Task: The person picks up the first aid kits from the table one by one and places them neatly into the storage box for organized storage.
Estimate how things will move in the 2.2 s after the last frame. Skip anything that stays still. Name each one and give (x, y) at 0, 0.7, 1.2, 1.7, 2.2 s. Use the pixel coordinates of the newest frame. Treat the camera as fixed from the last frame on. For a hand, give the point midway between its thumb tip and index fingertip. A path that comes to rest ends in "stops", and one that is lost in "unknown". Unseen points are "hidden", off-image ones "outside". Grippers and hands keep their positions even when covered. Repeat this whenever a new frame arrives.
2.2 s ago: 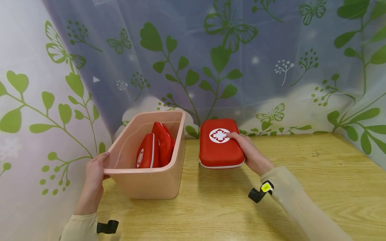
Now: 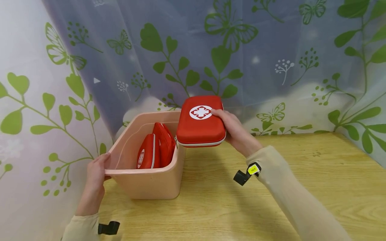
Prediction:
large red first aid kit with white cross emblem: (201, 121) (180, 124) (161, 126) (151, 131) (148, 136)
right hand: (211, 111) (191, 115) (173, 115) (164, 119) (159, 122)

